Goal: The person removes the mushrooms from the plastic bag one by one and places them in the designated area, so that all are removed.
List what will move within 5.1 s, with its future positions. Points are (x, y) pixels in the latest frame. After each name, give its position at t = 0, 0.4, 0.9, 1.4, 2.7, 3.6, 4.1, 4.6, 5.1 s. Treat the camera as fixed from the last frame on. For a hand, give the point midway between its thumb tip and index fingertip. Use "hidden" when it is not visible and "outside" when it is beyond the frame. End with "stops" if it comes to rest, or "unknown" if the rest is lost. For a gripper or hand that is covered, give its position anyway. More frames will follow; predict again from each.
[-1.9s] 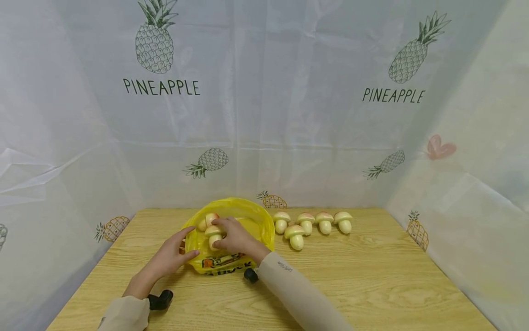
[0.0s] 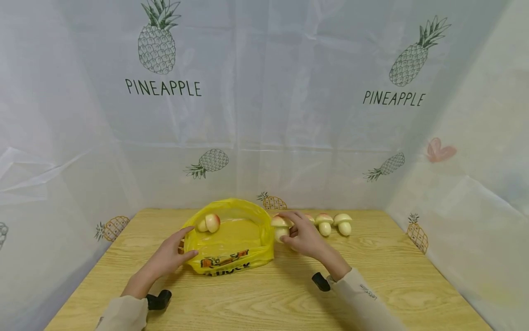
cream toy mushroom with reddish cap: (280, 229) (295, 233) (313, 230) (320, 234) (320, 240) stops
right hand: (279, 229) (297, 233) (315, 230) (321, 234) (321, 239) (320, 238) (318, 235) (311, 234) (283, 233)

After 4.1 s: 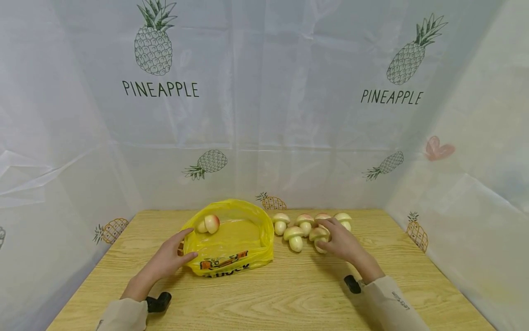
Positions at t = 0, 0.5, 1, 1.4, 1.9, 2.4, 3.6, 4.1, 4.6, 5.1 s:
right hand: (318, 234) (311, 234) (282, 233) (246, 227) (215, 228) (201, 230) (200, 230) (200, 232) (205, 233) (212, 232)

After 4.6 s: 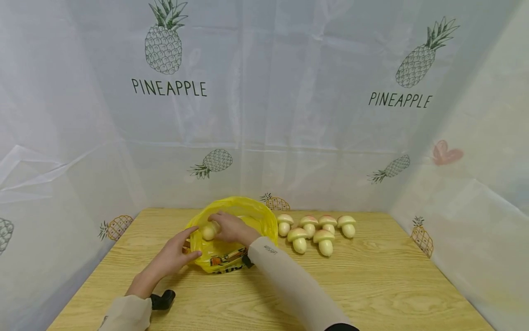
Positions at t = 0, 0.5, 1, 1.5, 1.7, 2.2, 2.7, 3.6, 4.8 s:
cream toy mushroom with reddish cap: (211, 230) (216, 233) (221, 236) (219, 235) (220, 235) (221, 236) (221, 234) (229, 227) (292, 234)
right hand: (209, 232) (216, 231) (218, 232) (213, 234) (215, 236) (213, 237) (216, 236) (224, 229) (289, 234)

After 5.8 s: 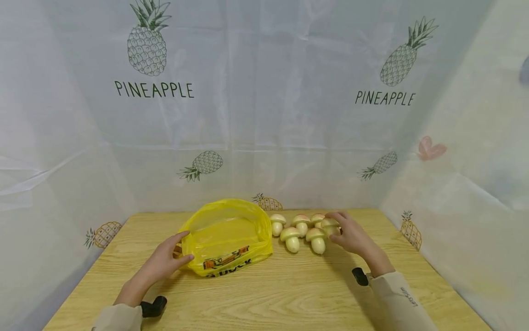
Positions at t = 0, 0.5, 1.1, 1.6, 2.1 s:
cream toy mushroom with reddish cap: (330, 229) (338, 232) (338, 237) stops
right hand: (330, 228) (339, 233) (339, 237) stops

